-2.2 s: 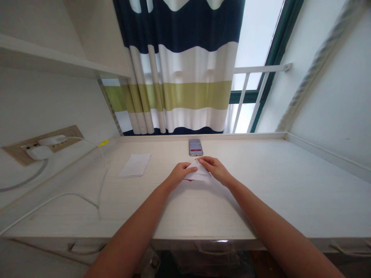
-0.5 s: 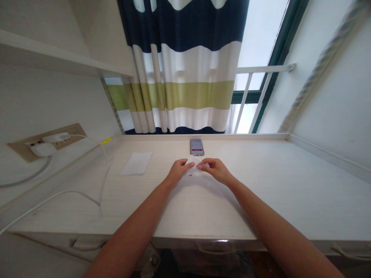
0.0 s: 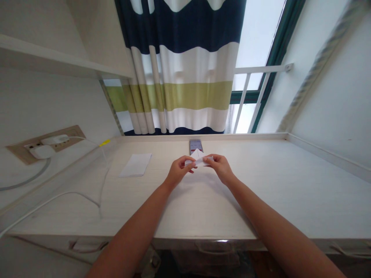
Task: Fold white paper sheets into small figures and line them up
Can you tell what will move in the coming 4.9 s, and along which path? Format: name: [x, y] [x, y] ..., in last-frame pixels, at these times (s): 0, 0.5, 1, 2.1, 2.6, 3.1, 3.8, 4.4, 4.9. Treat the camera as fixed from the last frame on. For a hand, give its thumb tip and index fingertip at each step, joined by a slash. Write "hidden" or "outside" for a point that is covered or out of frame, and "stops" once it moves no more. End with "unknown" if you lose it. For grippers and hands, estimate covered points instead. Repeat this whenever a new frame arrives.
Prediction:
left hand: [196, 164]/[195, 162] [192, 159]/[194, 158] [191, 157]/[193, 155] [195, 160]/[194, 157] [196, 162]/[196, 158] [195, 162]/[196, 156] [192, 160]/[194, 153] [196, 164]/[199, 163] [189, 158]/[191, 158]
right hand: [204, 159]/[203, 161] [205, 156]/[202, 157] [205, 155]/[201, 155] [203, 157]/[201, 155] [198, 164]/[202, 159] [203, 162]/[204, 158] [208, 159]/[208, 157] [202, 165]/[208, 158] [205, 162]/[203, 159]

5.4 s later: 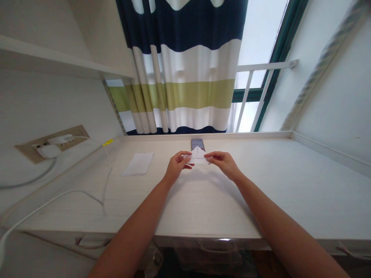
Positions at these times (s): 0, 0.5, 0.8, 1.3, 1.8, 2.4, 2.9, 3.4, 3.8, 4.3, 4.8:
folded white paper: [198, 157] [199, 157] [199, 158] [201, 168] [202, 175] [203, 174] [203, 176] [202, 179] [202, 182] [202, 185] [203, 182]
left hand: [191, 157]/[191, 154] [194, 162]/[194, 156] [193, 162]/[193, 155] [194, 171]/[194, 163] [195, 180]/[195, 172] [195, 179]/[195, 171] [195, 179]/[196, 173] [195, 179]/[196, 175] [200, 183]/[200, 179] [202, 185]/[203, 183] [197, 180]/[200, 178]
right hand: [207, 159]/[204, 157] [207, 161]/[205, 154] [208, 162]/[206, 155] [211, 170]/[210, 164] [214, 179]/[212, 171] [217, 174]/[214, 170] [214, 176]/[211, 173] [211, 179]/[208, 174] [208, 182]/[206, 179] [207, 182]/[206, 182] [211, 179]/[208, 178]

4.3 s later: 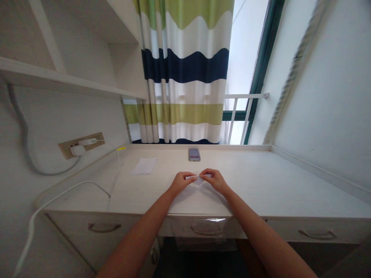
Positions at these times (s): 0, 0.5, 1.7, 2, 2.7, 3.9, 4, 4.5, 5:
left hand: [197, 178]/[198, 178] [193, 174]/[195, 174] [199, 182]/[199, 179] [200, 182]/[199, 180] [199, 179]/[196, 177] [197, 183]/[198, 174] [198, 183]/[199, 175] [196, 181]/[198, 174] [194, 173]/[194, 170]
right hand: [200, 176]/[200, 177] [203, 173]/[202, 174] [199, 177]/[202, 170] [200, 177]/[201, 169] [200, 176]/[200, 169] [200, 178]/[199, 175] [201, 178]/[199, 175] [201, 177]/[199, 174] [200, 176]/[197, 171]

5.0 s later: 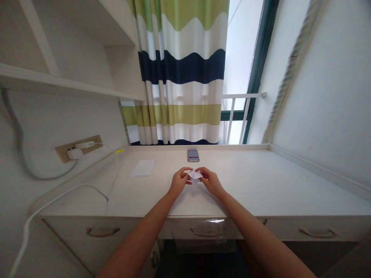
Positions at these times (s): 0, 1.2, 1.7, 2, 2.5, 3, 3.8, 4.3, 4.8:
left hand: [192, 174]/[193, 171] [199, 182]/[196, 177] [200, 183]/[197, 185] [199, 181]/[197, 183] [194, 174]/[194, 180] [196, 177]/[196, 177] [196, 179]/[193, 176] stops
right hand: [199, 177]/[195, 172] [200, 174]/[201, 176] [199, 173]/[201, 176] [200, 173]/[200, 176] [199, 173]/[199, 177] [198, 175]/[199, 177] [198, 176]/[201, 179] [199, 176]/[201, 175] [197, 178]/[199, 178]

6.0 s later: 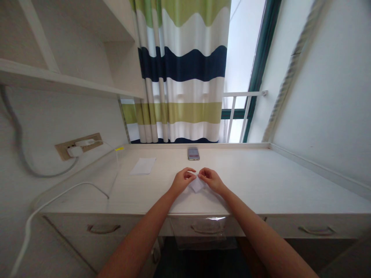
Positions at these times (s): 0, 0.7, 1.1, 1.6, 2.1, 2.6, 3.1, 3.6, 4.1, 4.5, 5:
folded white paper: [197, 184] [196, 173] stops
left hand: [197, 178]/[196, 173] [194, 174]/[193, 168] [194, 172]/[193, 166] [194, 174]/[195, 170] [193, 174]/[194, 172] [194, 175]/[196, 173] [194, 172]/[191, 169] [195, 173]/[192, 169] [195, 172]/[196, 176] [198, 177]/[196, 176] [196, 177]/[192, 168]
right hand: [198, 175]/[200, 177] [200, 173]/[200, 169] [201, 172]/[202, 171] [202, 172]/[200, 171] [203, 173]/[201, 172] [200, 173]/[200, 170] [199, 174]/[200, 173] [200, 173]/[201, 172] [200, 173]/[201, 172] [200, 173]/[201, 171] [199, 174]/[198, 171]

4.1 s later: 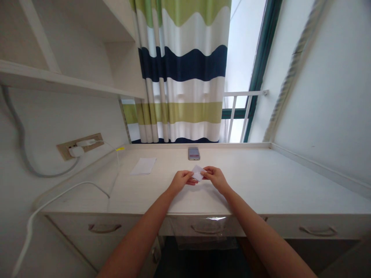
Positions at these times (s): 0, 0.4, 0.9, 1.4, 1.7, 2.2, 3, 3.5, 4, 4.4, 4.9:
left hand: [195, 172]/[196, 176] [198, 177]/[197, 176] [196, 177]/[193, 167] [196, 175]/[195, 170] [195, 176]/[195, 170] [195, 175]/[195, 172] [198, 178]/[194, 175] [197, 177]/[194, 177] [199, 180]/[197, 178] [198, 177]/[195, 171] [195, 175]/[194, 172]

